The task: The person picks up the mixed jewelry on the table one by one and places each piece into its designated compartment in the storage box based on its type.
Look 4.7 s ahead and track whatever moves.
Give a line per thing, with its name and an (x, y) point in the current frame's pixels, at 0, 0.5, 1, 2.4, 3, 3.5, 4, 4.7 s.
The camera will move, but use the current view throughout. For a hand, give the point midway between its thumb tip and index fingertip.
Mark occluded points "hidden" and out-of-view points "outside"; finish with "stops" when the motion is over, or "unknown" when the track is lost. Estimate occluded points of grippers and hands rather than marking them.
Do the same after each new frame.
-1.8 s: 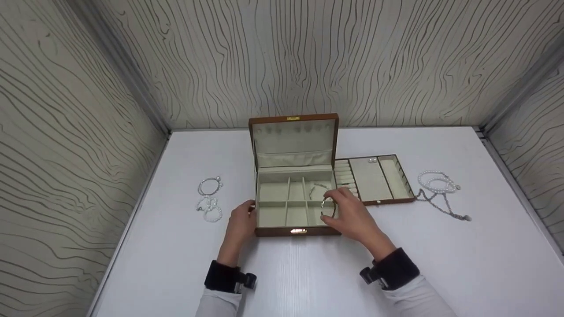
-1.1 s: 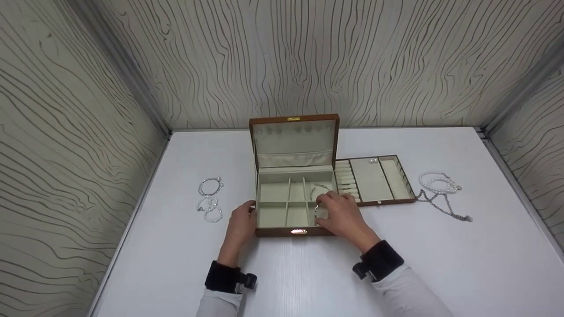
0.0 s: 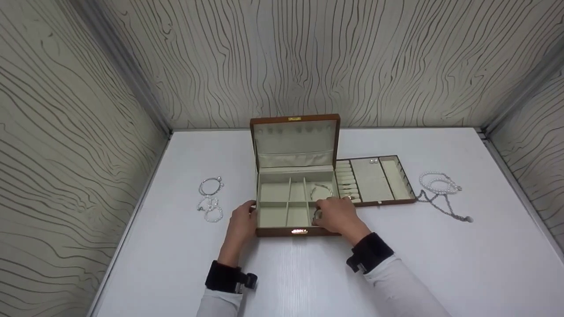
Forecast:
white pearl necklace: (440, 183) (440, 183) (440, 183) (440, 183) (439, 181) (435, 184) (437, 184) (431, 161)
right hand: (323, 226) (323, 224) (325, 220) (434, 195) (439, 200) (440, 204) (454, 181) (459, 152)

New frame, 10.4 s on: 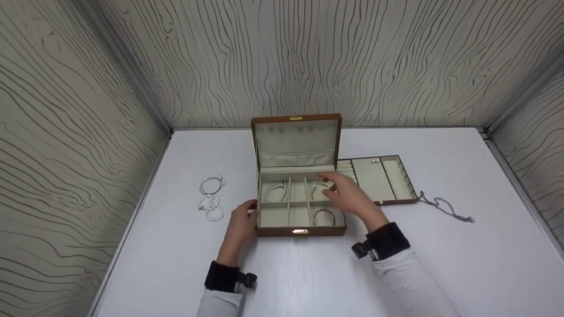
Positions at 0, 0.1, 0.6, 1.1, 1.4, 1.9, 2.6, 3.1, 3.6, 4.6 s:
silver bangle with bell charms: (211, 186) (211, 186) (211, 186) (211, 186) (211, 186) (211, 186) (213, 184) (216, 185) (217, 185) (226, 178)
left hand: (265, 212) (265, 212) (265, 213) (265, 213) (262, 212) (219, 202) (227, 199) (227, 198) (227, 195) (236, 187)
right hand: (326, 190) (333, 192) (347, 201) stops

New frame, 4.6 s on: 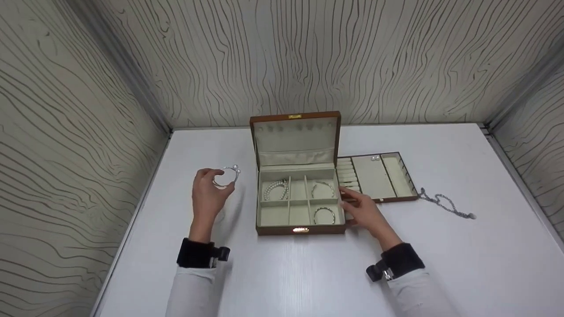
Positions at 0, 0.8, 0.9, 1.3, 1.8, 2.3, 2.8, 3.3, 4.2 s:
silver bangle with bell charms: (226, 177) (274, 209) (275, 212) (277, 216) (278, 216) (283, 218) (285, 217) (276, 217) (276, 217)
left hand: (236, 186) (278, 218) (280, 220) (284, 224) (284, 226) (286, 225) (288, 227) (290, 216) (213, 211)

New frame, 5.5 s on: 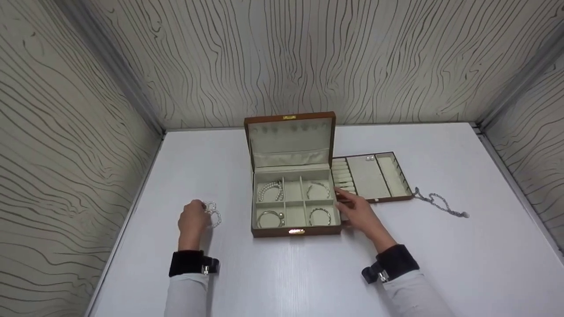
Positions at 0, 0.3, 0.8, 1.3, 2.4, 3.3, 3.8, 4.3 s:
white beaded necklace with pendant: (211, 214) (214, 214) (211, 209) (206, 193) (286, 200) (294, 214) (298, 214) (299, 217)
left hand: (212, 220) (214, 222) (209, 209) (204, 189) (287, 197) (295, 211) (302, 214) (300, 224)

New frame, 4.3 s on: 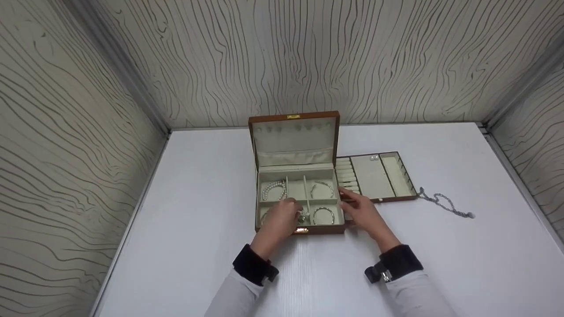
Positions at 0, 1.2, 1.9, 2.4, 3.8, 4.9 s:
left hand: (304, 223) (296, 216) (264, 202) (268, 205) stops
right hand: (346, 202) (346, 202) (346, 202) (346, 202) (451, 200) (449, 209)

